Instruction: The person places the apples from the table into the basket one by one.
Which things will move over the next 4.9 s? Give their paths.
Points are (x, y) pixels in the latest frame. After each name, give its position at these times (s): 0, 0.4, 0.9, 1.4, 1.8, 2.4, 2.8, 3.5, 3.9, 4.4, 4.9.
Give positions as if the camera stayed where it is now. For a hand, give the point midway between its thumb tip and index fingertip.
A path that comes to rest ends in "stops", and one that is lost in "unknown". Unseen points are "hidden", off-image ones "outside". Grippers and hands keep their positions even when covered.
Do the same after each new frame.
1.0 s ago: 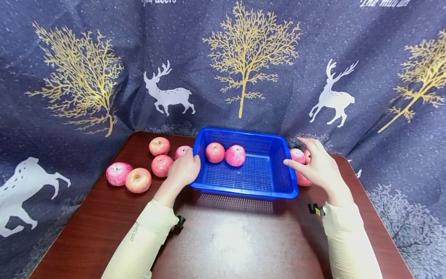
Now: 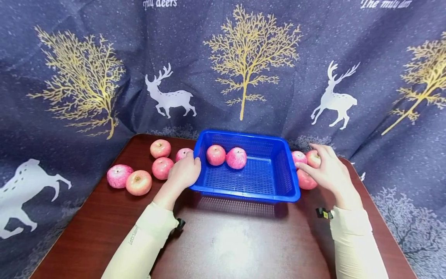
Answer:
red apple: (306, 179) (306, 179) (306, 179) (306, 179) (306, 179) (305, 176) (305, 176) (308, 173) (311, 167) (311, 160) (302, 156)
right hand: (304, 155) (306, 159) (304, 163) (304, 165) (299, 167) (298, 169) (298, 176) (302, 175) (305, 164) (308, 157) (298, 152)

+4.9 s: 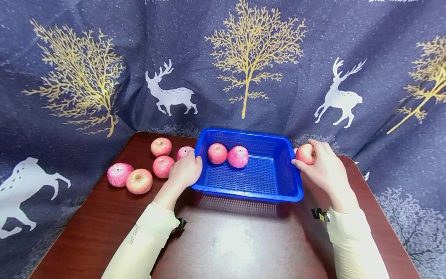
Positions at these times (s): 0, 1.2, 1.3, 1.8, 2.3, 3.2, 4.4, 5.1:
red apple: (306, 155) (278, 151) (277, 151) (269, 149) (262, 153) (257, 156) stops
right hand: (302, 151) (271, 152) (270, 152) (263, 152) (259, 157) (252, 160) (249, 159) (254, 149)

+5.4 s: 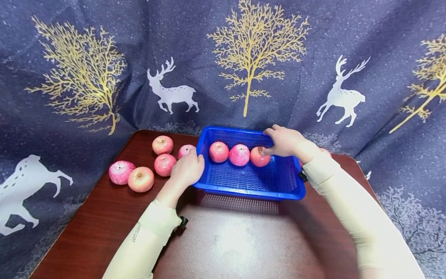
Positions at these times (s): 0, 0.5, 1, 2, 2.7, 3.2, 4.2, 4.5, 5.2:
right hand: (263, 143) (274, 137) (286, 134) (307, 143) (315, 147) (317, 152) (311, 156) (310, 158) (314, 160)

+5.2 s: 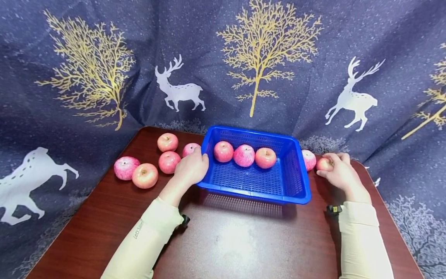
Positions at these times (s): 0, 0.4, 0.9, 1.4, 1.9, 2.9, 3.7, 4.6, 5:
red and yellow apple: (325, 166) (325, 167) (325, 167) (328, 161) (329, 156) (318, 152) (291, 155) (265, 157) (257, 156)
right hand: (321, 164) (321, 164) (321, 164) (325, 157) (324, 151) (311, 148) (284, 154) (258, 159) (250, 159)

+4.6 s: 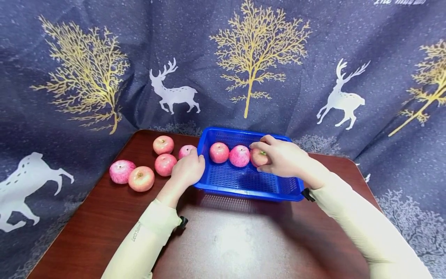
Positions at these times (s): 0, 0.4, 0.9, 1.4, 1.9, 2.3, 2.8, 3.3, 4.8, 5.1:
red and yellow apple: (260, 157) (252, 156) (240, 160) (232, 167) (224, 171) (221, 173) (215, 172) stops
right hand: (253, 159) (245, 159) (234, 164) (226, 172) (219, 177) (216, 177) (210, 176) (209, 174) (235, 147) (249, 142)

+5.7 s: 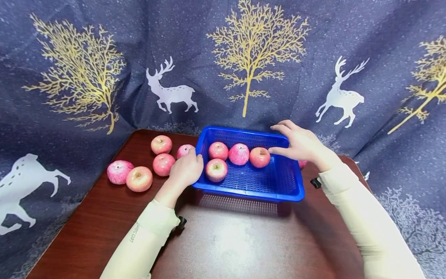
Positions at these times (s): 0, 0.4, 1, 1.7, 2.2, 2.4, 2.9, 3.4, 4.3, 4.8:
pink streaked apple: (302, 162) (302, 162) (302, 162) (302, 162) (302, 162) (299, 155) (298, 156) (298, 156) (302, 153) (305, 145)
right hand: (271, 140) (283, 137) (296, 140) (300, 146) (294, 151) (294, 151) (291, 153) (291, 154) (299, 150) (303, 141)

